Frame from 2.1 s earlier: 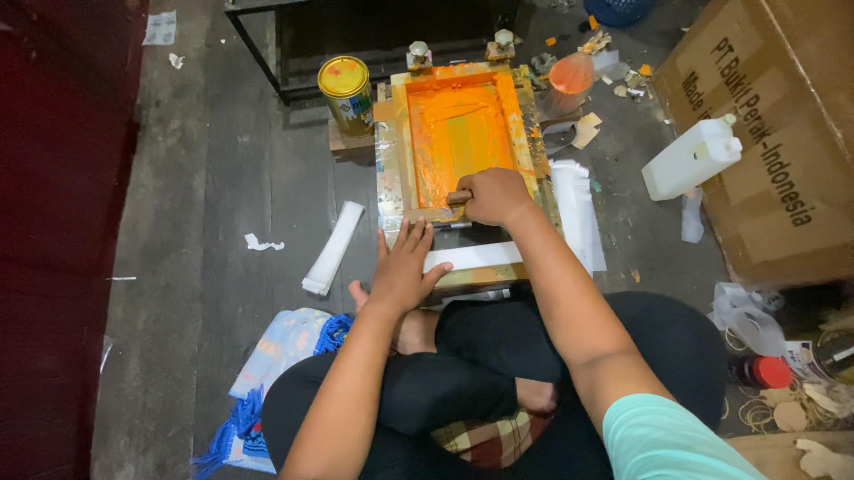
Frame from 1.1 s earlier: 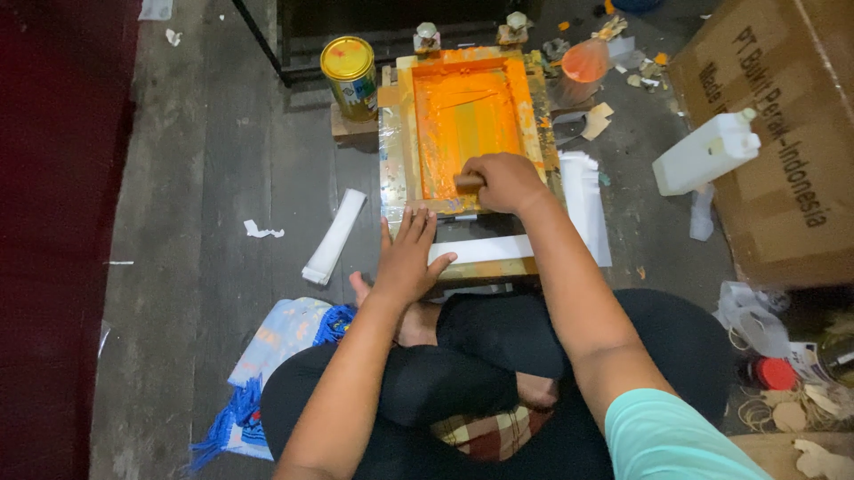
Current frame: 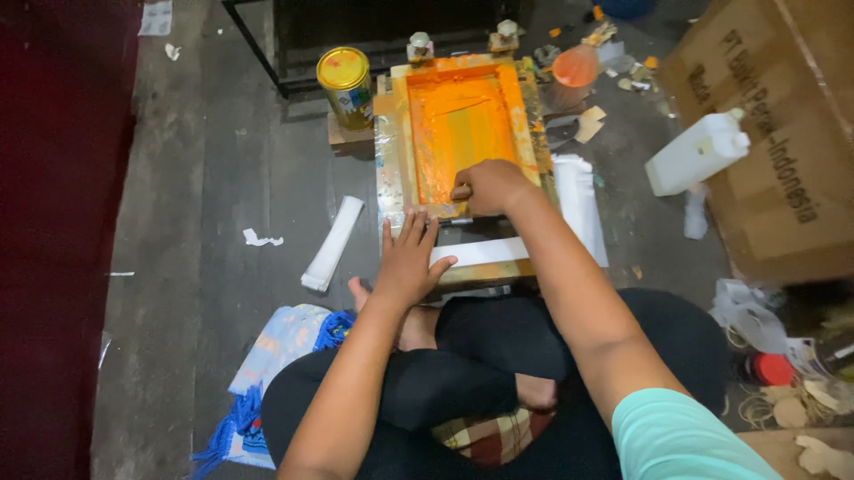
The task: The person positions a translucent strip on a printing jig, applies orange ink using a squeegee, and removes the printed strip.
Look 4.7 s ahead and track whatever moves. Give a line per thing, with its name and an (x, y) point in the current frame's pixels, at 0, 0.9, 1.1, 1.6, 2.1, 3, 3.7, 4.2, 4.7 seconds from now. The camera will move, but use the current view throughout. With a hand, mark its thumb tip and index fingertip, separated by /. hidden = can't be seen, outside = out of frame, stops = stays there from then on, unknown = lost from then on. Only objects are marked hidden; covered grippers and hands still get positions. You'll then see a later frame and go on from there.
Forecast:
wooden squeegee: (463, 192) (460, 163) (465, 197) (460, 165) (459, 184) (516, 198) (499, 197) (498, 197) (500, 181)
left hand: (458, 256)/(436, 221) (443, 244)/(419, 209) (458, 257)/(437, 223) (442, 242)/(420, 211) (449, 249)/(427, 215) (437, 269)/(412, 237) (445, 265)/(421, 237) (434, 253)/(419, 230) (435, 252)/(429, 245)
right hand: (476, 200)/(455, 186) (470, 182)/(455, 157) (479, 206)/(460, 190) (469, 174)/(461, 164) (469, 194)/(455, 173) (532, 208)/(517, 186) (502, 214)/(495, 191) (496, 218)/(493, 193) (500, 206)/(494, 194)

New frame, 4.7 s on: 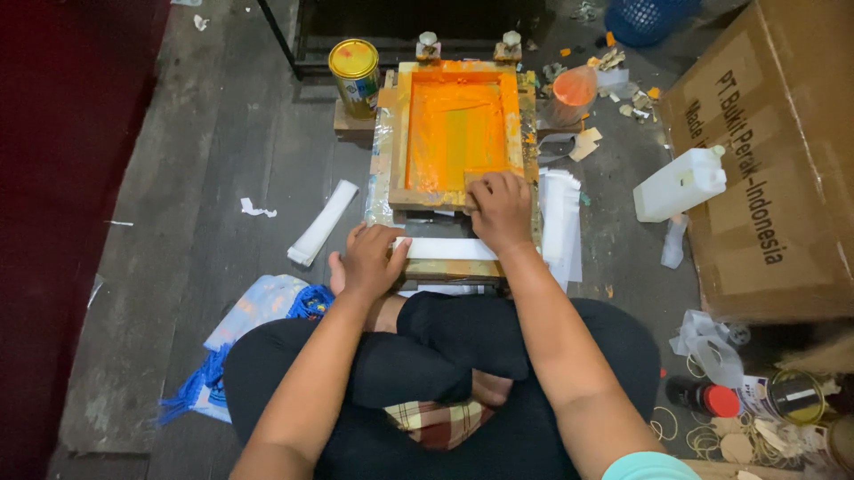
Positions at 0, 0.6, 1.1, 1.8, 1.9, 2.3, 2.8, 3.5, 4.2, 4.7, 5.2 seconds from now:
wooden squeegee: (482, 183) (496, 148) (498, 148) (484, 168) (481, 172) (479, 185) (479, 178) stops
orange-inked wooden screen frame: (458, 135) (462, 115) (462, 115) (461, 124) (460, 126) stops
translucent strip: hidden (446, 205) (445, 204) (428, 219) (427, 224) (432, 215) (426, 198) (436, 200) (482, 225) (475, 218) (461, 216)
left hand: (411, 241)/(406, 234) (439, 226)/(445, 208) (436, 231)/(439, 224) (375, 224)/(383, 215) (372, 221)/(379, 213) (370, 217)/(371, 209) (361, 204)/(370, 206) (360, 203)/(367, 201) (407, 226)/(412, 222) (402, 221)/(408, 221) (381, 213)/(392, 221)
right hand: (480, 206)/(474, 194) (473, 181)/(486, 156) (473, 181)/(485, 155) (481, 197)/(482, 168) (483, 201)/(479, 173) (478, 216)/(474, 184) (481, 173)/(463, 191) (470, 190)/(452, 187) (422, 224)/(412, 209) (429, 218)/(418, 206) (436, 212)/(426, 200)

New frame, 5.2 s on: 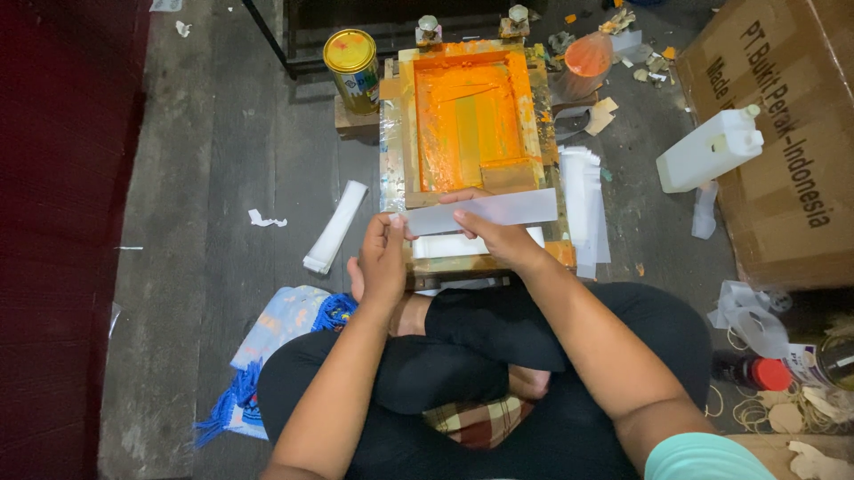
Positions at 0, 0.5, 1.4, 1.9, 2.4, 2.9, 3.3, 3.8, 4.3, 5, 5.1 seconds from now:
translucent strip: (480, 212) (444, 212) (413, 202) (408, 201) (392, 216) (370, 239) (387, 236) (422, 220) (435, 209) (444, 202) (444, 201)
left hand: (396, 217)/(407, 224) (364, 218)/(375, 219) (339, 206)/(345, 210) (341, 209)/(357, 184) (379, 216)/(390, 189) (428, 225)/(441, 204) (439, 228)/(450, 215) (403, 215)/(422, 201) (385, 212)/(395, 197) (375, 209)/(369, 205) (375, 208)/(369, 203)
right hand: (455, 211)/(442, 198) (460, 208)/(447, 193) (485, 188)/(470, 177) (484, 191)/(470, 177) (463, 209)/(451, 195) (443, 232)/(436, 225) (464, 239)/(456, 232) (492, 210)/(489, 201) (514, 198)/(512, 192) (522, 191)/(523, 185) (523, 192)/(522, 185)

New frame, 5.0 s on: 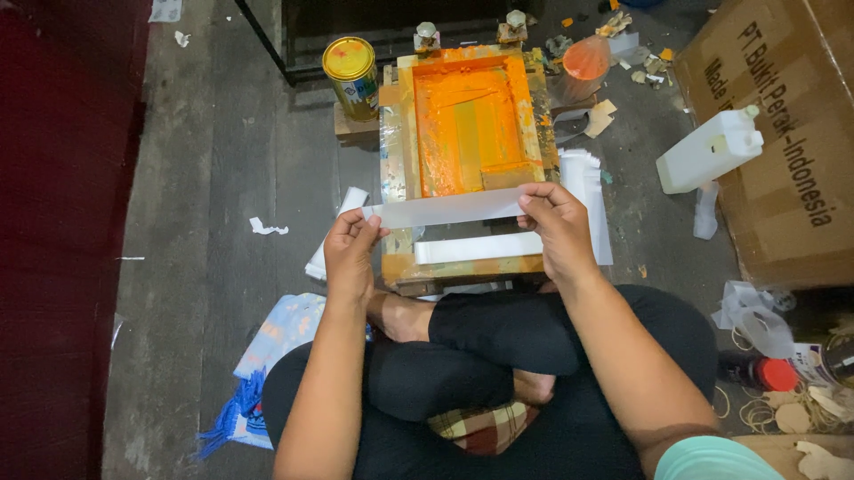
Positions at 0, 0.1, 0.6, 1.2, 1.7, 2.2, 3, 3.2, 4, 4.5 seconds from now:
translucent strip: (444, 209) (444, 209) (446, 204) (447, 206) (462, 210) (491, 224) (513, 235) (509, 235) (497, 228) (476, 222)
left hand: (375, 218)/(369, 213) (375, 217)/(369, 212) (371, 217)/(367, 211) (369, 221)/(364, 223) (392, 226)/(380, 219) (419, 237)/(408, 227) (456, 259)/(449, 240) (457, 257)/(446, 241) (429, 237)/(417, 231) (407, 229)/(393, 217)
right hand: (522, 198)/(523, 191) (522, 198)/(522, 192) (522, 199)/(520, 192) (521, 202)/(526, 194) (524, 202)/(523, 180) (489, 226)/(476, 206) (463, 243)/(454, 226) (466, 239)/(458, 223) (483, 227)/(476, 212) (498, 214)/(492, 201)

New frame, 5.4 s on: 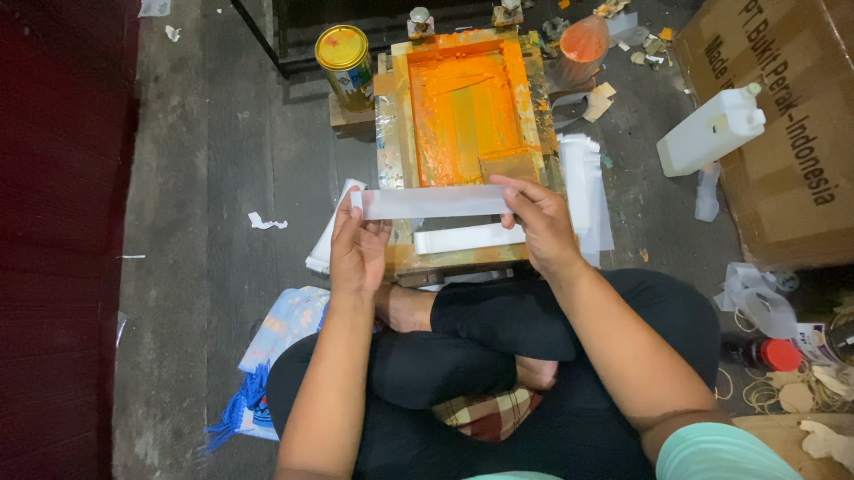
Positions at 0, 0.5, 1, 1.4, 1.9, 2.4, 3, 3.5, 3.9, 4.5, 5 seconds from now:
translucent strip: (432, 201) (416, 211) (398, 238) (393, 244) (399, 235) (409, 227) (432, 216) (448, 208) (457, 205) (457, 205) (449, 203)
left hand: (358, 210)/(353, 192) (407, 223)/(411, 190) (440, 231)/(448, 201) (443, 229)/(457, 202) (422, 221)/(448, 203) (407, 217)/(432, 202) (393, 214)/(417, 199) (385, 212)/(411, 195) (383, 210)/(408, 196) (383, 208)/(407, 196) (375, 206)/(393, 194)
right hand: (510, 191)/(498, 180) (497, 198)/(487, 185) (472, 217)/(462, 203) (461, 230)/(454, 218) (467, 222)/(462, 212) (479, 213)/(475, 204) (502, 192)/(497, 186) (517, 184)/(510, 179) (526, 180)/(519, 175) (526, 179)/(519, 174) (507, 188)/(503, 179)

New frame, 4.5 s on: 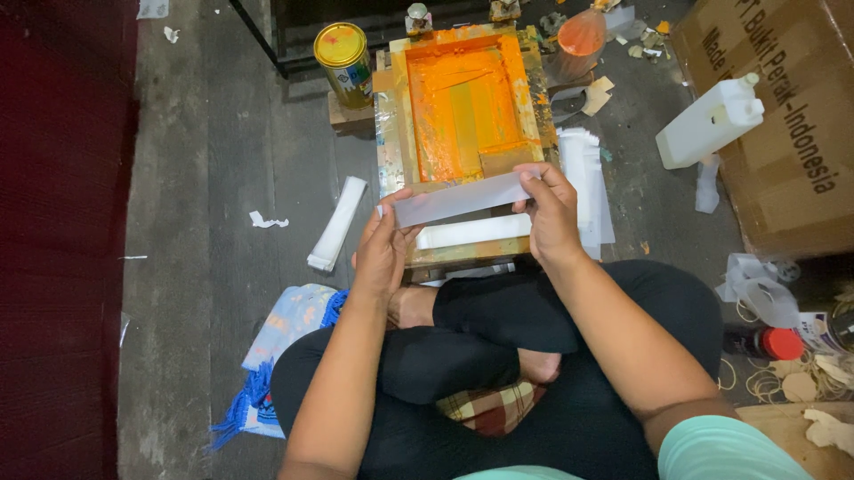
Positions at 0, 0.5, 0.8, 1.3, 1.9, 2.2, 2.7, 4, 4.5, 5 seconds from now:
translucent strip: (456, 200) (448, 199) (449, 200) (441, 213) (346, 230) (317, 227) (319, 214) (332, 224) stops
left hand: (383, 204)/(407, 192) (374, 203)/(392, 191) (377, 210)/(385, 194) (380, 232)/(379, 229) (310, 264)/(307, 254) (295, 261)/(295, 256) (303, 259)/(307, 246) (330, 265)/(318, 254) (329, 263)/(323, 250) (340, 258)/(315, 246)
right hand: (524, 173)/(517, 168) (506, 182)/(501, 174) (495, 194)/(496, 180) (496, 198)/(497, 190) (390, 204)/(387, 192) (339, 192)/(333, 187) (333, 171)/(321, 166) (345, 209)/(330, 185) stops

